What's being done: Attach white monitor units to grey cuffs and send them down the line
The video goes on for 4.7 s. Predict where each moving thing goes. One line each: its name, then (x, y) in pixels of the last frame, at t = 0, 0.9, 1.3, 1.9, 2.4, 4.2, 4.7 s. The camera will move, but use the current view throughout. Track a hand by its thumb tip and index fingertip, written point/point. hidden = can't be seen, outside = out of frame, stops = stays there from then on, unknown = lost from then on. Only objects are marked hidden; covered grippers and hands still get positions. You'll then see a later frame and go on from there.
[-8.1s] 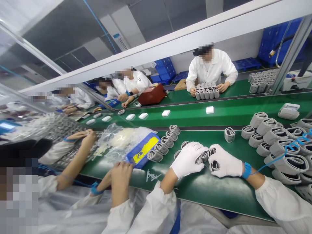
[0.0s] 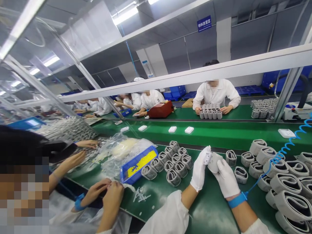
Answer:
grey rolled cuff: (215, 162) (218, 162) (214, 168) (214, 173) (211, 175) (224, 141) (223, 136)
white monitor unit: (207, 158) (209, 160) (209, 167) (214, 163) (212, 165) (227, 133) (231, 132)
left hand: (205, 156)/(207, 147) (210, 163)/(211, 153) (172, 160)/(185, 156) (200, 161)/(205, 158) (164, 168)/(176, 160) (205, 160)/(202, 146) (207, 155)/(209, 148)
right hand: (218, 159)/(214, 153) (212, 164)/(216, 153) (209, 171)/(207, 158) (216, 162)/(212, 156) (215, 165)/(212, 160) (211, 133)/(214, 129) (202, 129)/(204, 125)

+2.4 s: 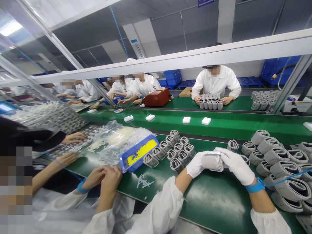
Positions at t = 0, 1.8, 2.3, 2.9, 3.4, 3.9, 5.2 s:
grey rolled cuff: (245, 161) (245, 161) (245, 161) hidden hidden (242, 161) (221, 161)
grey rolled cuff: (213, 162) (224, 132) (223, 127) (234, 127) stops
white monitor unit: (212, 154) (226, 124) (230, 123) (236, 122) stops
white monitor unit: (186, 120) (186, 120) (186, 120) (185, 121) (189, 136) (200, 150) (204, 147)
left hand: (170, 157)/(181, 149) (209, 149)/(205, 135) (209, 145)/(210, 138) (209, 146)/(213, 142) (205, 140)/(211, 138) (205, 139)/(211, 143) (202, 141)/(209, 141)
right hand: (220, 154)/(215, 149) (215, 123)/(216, 119) (203, 119)/(205, 115) (193, 120)/(195, 116) (200, 137)/(202, 136) (241, 159)/(246, 150) (223, 156)/(218, 150)

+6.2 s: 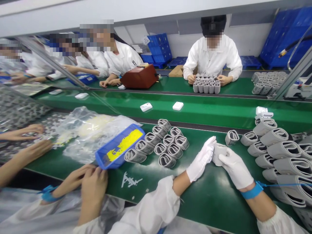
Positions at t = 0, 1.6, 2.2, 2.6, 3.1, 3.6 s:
grey rolled cuff: (220, 155) (212, 159) (214, 165) (213, 163) (217, 162) (217, 146)
white monitor unit: (211, 153) (212, 150) (216, 155) (215, 153) (218, 153) (214, 154)
left hand: (205, 143)/(211, 142) (81, 179)/(97, 177) (108, 182)/(108, 183) (208, 165)/(210, 159) (121, 177)/(133, 175) unknown
right hand: (219, 155)/(217, 144) (227, 154)/(220, 146) (221, 163)/(218, 152) (221, 158)/(217, 152) (220, 158)/(218, 153) (220, 154)/(217, 147)

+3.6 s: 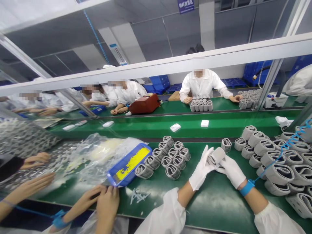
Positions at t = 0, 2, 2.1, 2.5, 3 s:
grey rolled cuff: (226, 145) (226, 145) (226, 145) (226, 145) (220, 144)
grey rolled cuff: (216, 156) (233, 130) stops
white monitor unit: (214, 165) (233, 124) stops
white monitor unit: (175, 127) (183, 126) (186, 127) (197, 155) (201, 151)
right hand: (216, 158)/(214, 153) (185, 125)/(188, 121) (188, 130)/(192, 122) (206, 155)/(205, 143) (215, 147)/(216, 146)

